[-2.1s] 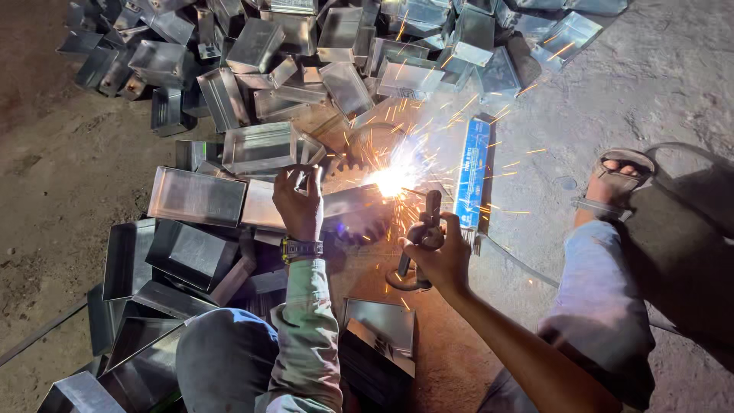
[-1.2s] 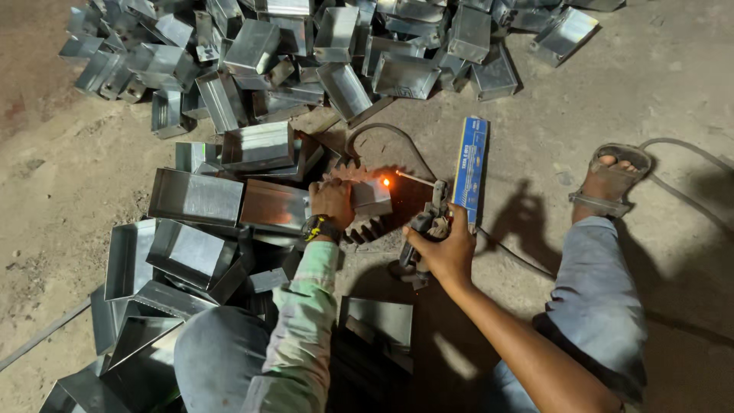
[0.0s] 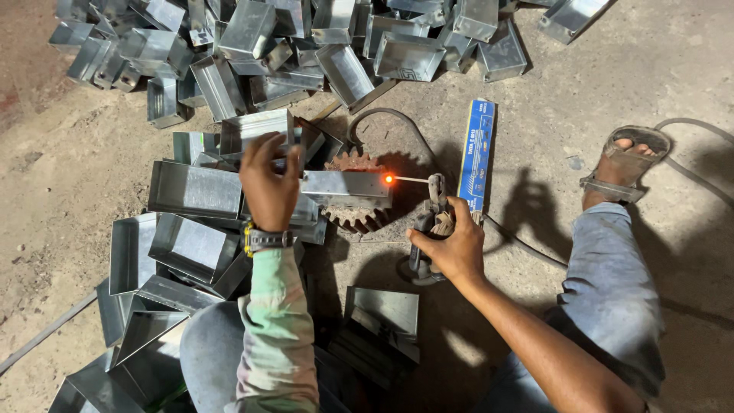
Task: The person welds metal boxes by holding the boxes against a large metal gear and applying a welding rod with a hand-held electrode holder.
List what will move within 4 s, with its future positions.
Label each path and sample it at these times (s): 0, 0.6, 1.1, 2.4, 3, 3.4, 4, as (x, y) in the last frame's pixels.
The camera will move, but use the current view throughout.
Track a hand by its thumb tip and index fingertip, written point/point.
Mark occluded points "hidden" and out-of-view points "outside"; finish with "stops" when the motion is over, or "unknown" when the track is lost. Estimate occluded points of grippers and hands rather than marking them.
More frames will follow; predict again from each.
left hand: (297, 146)/(284, 139) (258, 141)/(259, 143) (262, 141)/(263, 142) (268, 143)/(265, 146) (273, 145)/(274, 146) stops

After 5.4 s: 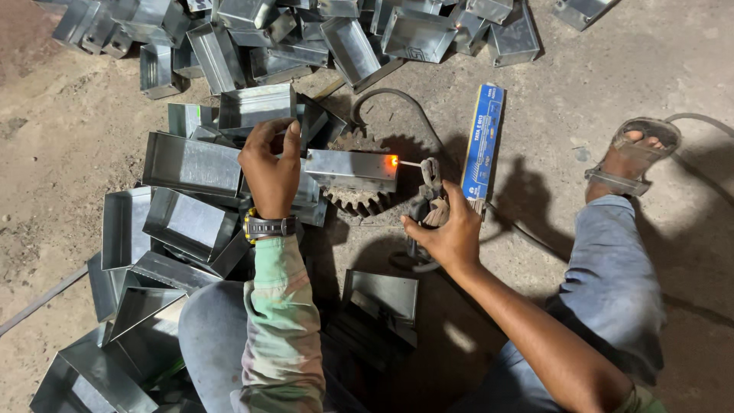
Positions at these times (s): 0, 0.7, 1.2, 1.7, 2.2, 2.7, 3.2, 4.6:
electrode holder with welding rod: (428, 202) (436, 201) (428, 200) (429, 201) (440, 196) (488, 181) (542, 188) (514, 198)
open sheet-metal box: (350, 169) (350, 169) (350, 169) (350, 169) (350, 169) (363, 174) (381, 175) (393, 192)
left hand: (295, 124)/(290, 122) (293, 128)/(290, 123) (291, 122)/(286, 125) (291, 124)/(286, 125) (296, 127)/(291, 126) (358, 174)/(362, 138) (341, 194)/(339, 152) (357, 223)/(355, 184)
right hand: (405, 217)/(439, 184) (410, 215)/(446, 190) (405, 216)/(445, 186) (404, 215)/(438, 187) (413, 212)/(452, 184) (457, 190)/(509, 173) (513, 188)/(567, 173) (495, 198)/(532, 182)

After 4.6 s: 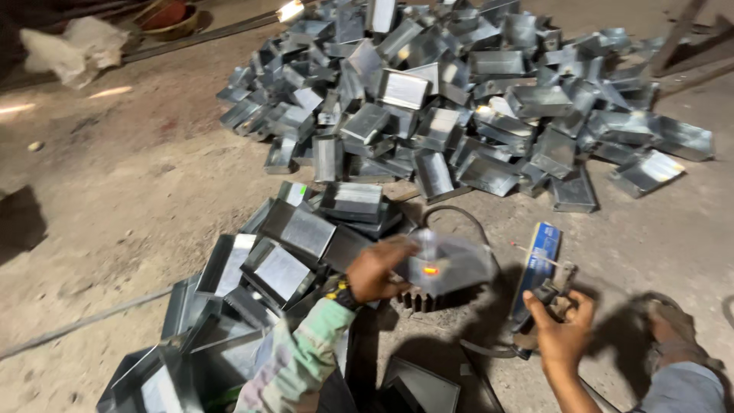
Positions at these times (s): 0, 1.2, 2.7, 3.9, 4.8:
electrode holder with welding rod: (548, 301) (520, 288) (517, 292) (477, 290) (475, 293)
left hand: (409, 282)/(416, 250) (396, 244)/(389, 243) (399, 243)/(397, 240) (351, 287)/(342, 287) (354, 289)/(343, 290)
right hand: (531, 296)/(567, 291) (501, 282)/(539, 275) (498, 289)/(534, 282) (456, 296)/(486, 280) (454, 300)/(481, 286)

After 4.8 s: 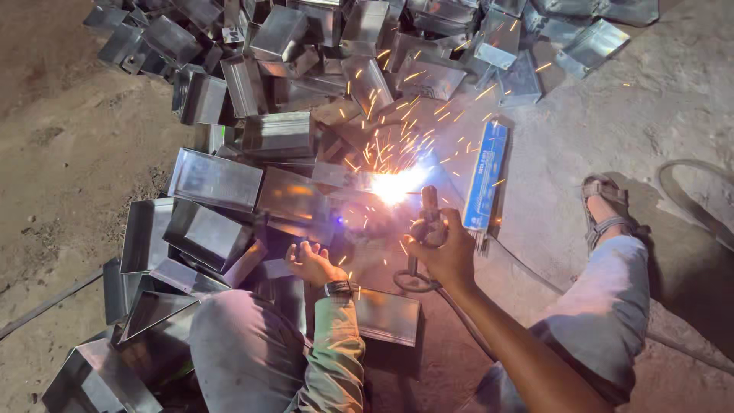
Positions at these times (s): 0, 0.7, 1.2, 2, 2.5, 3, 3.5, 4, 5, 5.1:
open sheet-metal box: (353, 182) (350, 183) (358, 199) (358, 199) (358, 199) (361, 199) (363, 199) (365, 217) (359, 184) (359, 184)
left hand: (305, 242)/(293, 246) (339, 185)/(326, 178) (365, 182)/(363, 179) (310, 151)/(300, 141) (305, 151)/(298, 141) (336, 160)/(325, 145) (361, 216)/(357, 207) (345, 192)/(344, 195) (301, 183)/(287, 189) (302, 183)/(287, 187)
right hand: (408, 238)/(433, 219) (413, 227)/(447, 209) (408, 233)/(447, 216) (401, 241)/(438, 223) (401, 243)/(439, 222) (402, 239)/(437, 223) (412, 230)/(446, 218) (410, 239)/(443, 221) stops

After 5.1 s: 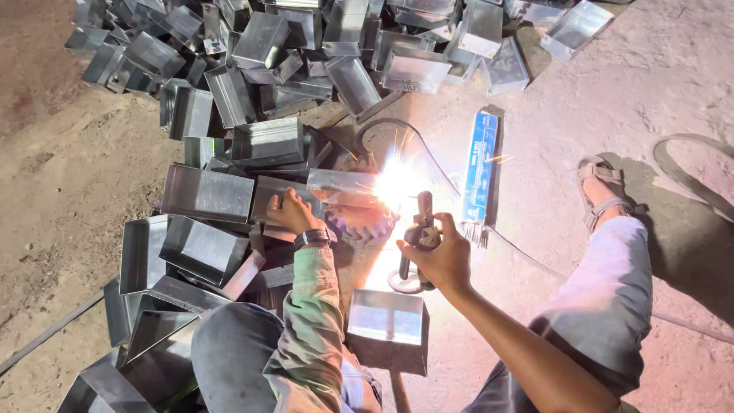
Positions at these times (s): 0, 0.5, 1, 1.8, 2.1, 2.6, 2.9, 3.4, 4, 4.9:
electrode holder with welding rod: (422, 232) (421, 232) (432, 224) (422, 232) (423, 231) (423, 232) (423, 230) (460, 220) (478, 221) (494, 214)
open sheet-metal box: (346, 188) (346, 188) (347, 190) (358, 204) (356, 202) (356, 202) (356, 202) (368, 213) (176, 68) (176, 68)
open sheet-metal box: (387, 317) (387, 317) (387, 317) (387, 317) (387, 317) (387, 317) (387, 317) (387, 317) (387, 317) (432, 293)
left hand: (292, 191)/(278, 196) (304, 190)/(294, 198) (330, 182)/(322, 173) (356, 188)/(352, 180) (326, 169)/(323, 164) (324, 166)/(322, 165) (328, 168)/(325, 164) (368, 221)/(363, 203) (216, 119)/(205, 102) (418, 291)/(411, 281)
right hand: (398, 244)/(429, 220) (401, 242)/(426, 218) (407, 234)/(439, 215) (399, 242)/(433, 223) (399, 244)/(430, 223) (398, 244)/(433, 222) (403, 243)/(432, 220) (437, 221)/(474, 205) (457, 222)/(496, 210) (479, 209)/(516, 201)

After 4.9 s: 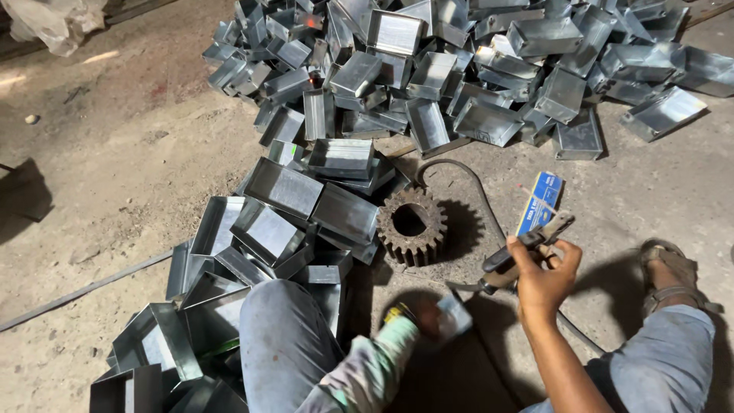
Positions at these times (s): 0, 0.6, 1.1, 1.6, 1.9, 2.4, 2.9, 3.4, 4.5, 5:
electrode holder with welding rod: (525, 250) (474, 247) (447, 244) (447, 243) (449, 245) (456, 240) (460, 241) (457, 246) (453, 250) (450, 247)
open sheet-metal box: (452, 314) (385, 202) (386, 199) (386, 199) (386, 199) (384, 201) (389, 199) (400, 208) stops
left hand: (440, 316)/(435, 307) (381, 196)/(383, 196) (336, 229)/(329, 229) (329, 228)/(319, 229) (336, 229)/(323, 230) (356, 214)/(350, 219) (380, 188)/(369, 181) (409, 202)/(408, 199) (373, 177)/(374, 171) (375, 179)/(375, 174)
right hand: (511, 241)/(550, 242) (455, 250)/(486, 240) (427, 250)/(458, 234) (424, 251)/(453, 237) (427, 252)/(453, 239) (436, 247)/(464, 232) (436, 245)/(473, 234) (433, 251)/(472, 239) (431, 256)/(462, 241) (427, 252)/(456, 241)

